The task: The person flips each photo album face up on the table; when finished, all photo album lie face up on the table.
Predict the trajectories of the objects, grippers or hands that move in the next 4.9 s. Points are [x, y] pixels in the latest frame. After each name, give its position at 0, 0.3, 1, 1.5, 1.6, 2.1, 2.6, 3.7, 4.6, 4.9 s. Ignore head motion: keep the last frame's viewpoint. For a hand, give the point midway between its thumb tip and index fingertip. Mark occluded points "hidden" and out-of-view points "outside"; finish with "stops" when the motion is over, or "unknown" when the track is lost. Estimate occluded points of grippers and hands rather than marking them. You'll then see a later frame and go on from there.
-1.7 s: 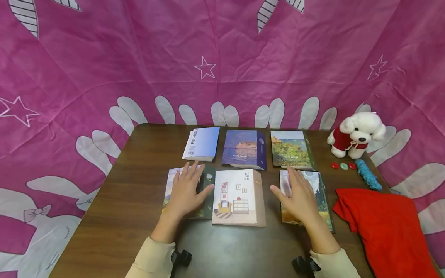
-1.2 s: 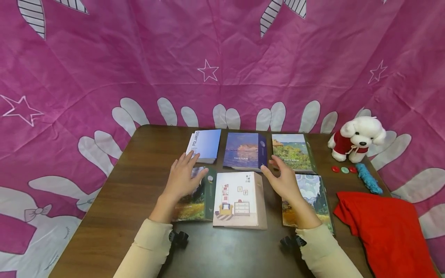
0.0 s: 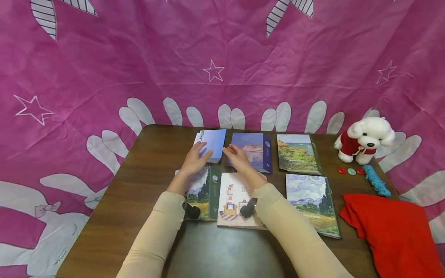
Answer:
light blue Polaroid photo album: [210, 145] [210, 145] [220, 142] [222, 141] [221, 141] [212, 141] [207, 144] [205, 149] stops
left hand: [206, 146] [206, 148] [216, 149] [214, 147] [212, 146] [203, 142] [192, 145] [218, 146] [239, 149] [239, 150]
right hand: [224, 146] [217, 149] [224, 143] [224, 143] [222, 144] [214, 143] [206, 153] [267, 140] [267, 151] [267, 149]

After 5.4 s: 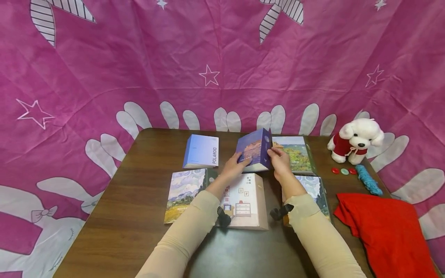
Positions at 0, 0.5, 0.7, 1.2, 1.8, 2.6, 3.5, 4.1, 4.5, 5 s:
purple seascape photo album: [254, 150] [262, 146] [258, 146] [247, 144] [249, 151] stops
left hand: [244, 154] [255, 146] [251, 145] [243, 140] [237, 146] [241, 143] [281, 152] [284, 157] [285, 156] [288, 155]
right hand: [267, 148] [268, 138] [264, 138] [254, 146] [257, 151] [266, 146] [310, 148] [312, 152] [315, 149] [310, 144]

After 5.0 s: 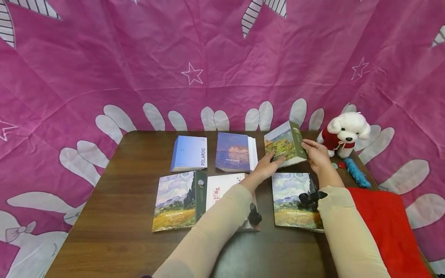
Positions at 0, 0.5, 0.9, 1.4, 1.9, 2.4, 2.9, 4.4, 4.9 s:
green coastal landscape photo album: [286, 144] [288, 144] [276, 144] [284, 148] [285, 152] stops
left hand: [278, 153] [282, 142] [274, 138] [274, 143] [275, 152] [265, 150] [252, 156] [178, 178] [167, 186]
right hand: [299, 141] [294, 136] [284, 141] [291, 147] [295, 147] [285, 145] [271, 155] [198, 190] [189, 195]

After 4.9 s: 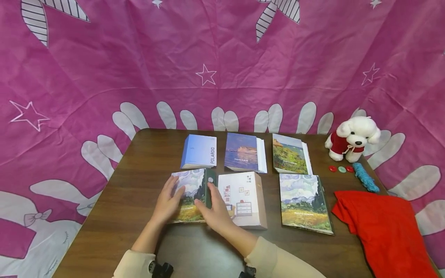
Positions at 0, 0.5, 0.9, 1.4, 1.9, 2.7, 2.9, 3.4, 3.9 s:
wheat field painting photo album: [192, 196] [197, 196] [199, 193] [213, 189] [214, 186] [192, 190] stops
left hand: [179, 182] [184, 185] [191, 184] [200, 178] [205, 177] [176, 176] [175, 180] [173, 174] [195, 169]
right hand: [200, 190] [205, 191] [210, 184] [221, 178] [221, 174] [204, 185] [202, 187] [217, 181] [245, 172]

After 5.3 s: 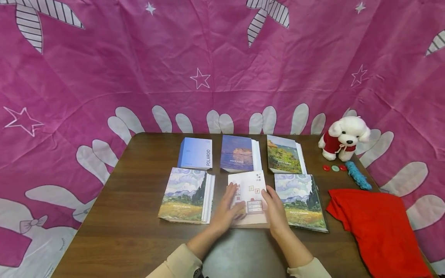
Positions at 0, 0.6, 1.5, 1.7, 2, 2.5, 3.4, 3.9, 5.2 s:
pale pink photo album with room illustration: [248, 198] [259, 191] [247, 188] [247, 190] [247, 193] [245, 195] stops
wheat field painting photo album: [300, 202] [300, 202] [300, 202] [300, 202] [300, 202] [300, 202] [300, 202] [300, 202] [312, 191]
left hand: [238, 193] [252, 189] [242, 182] [238, 184] [231, 189] [223, 184] [273, 185] [285, 193] [303, 191]
right hand: [263, 188] [271, 182] [255, 181] [254, 182] [254, 183] [256, 182] [292, 177] [315, 184] [320, 172]

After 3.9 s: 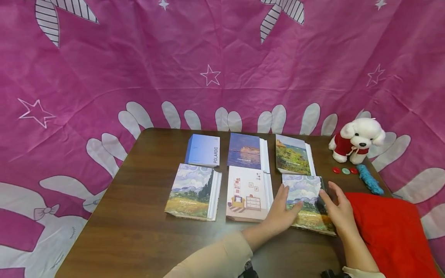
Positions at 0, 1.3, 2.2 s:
wheat field painting photo album: [308, 204] [321, 193] [299, 195]
left hand: [293, 194] [312, 193] [287, 185]
right hand: [324, 186] [330, 174] [312, 185]

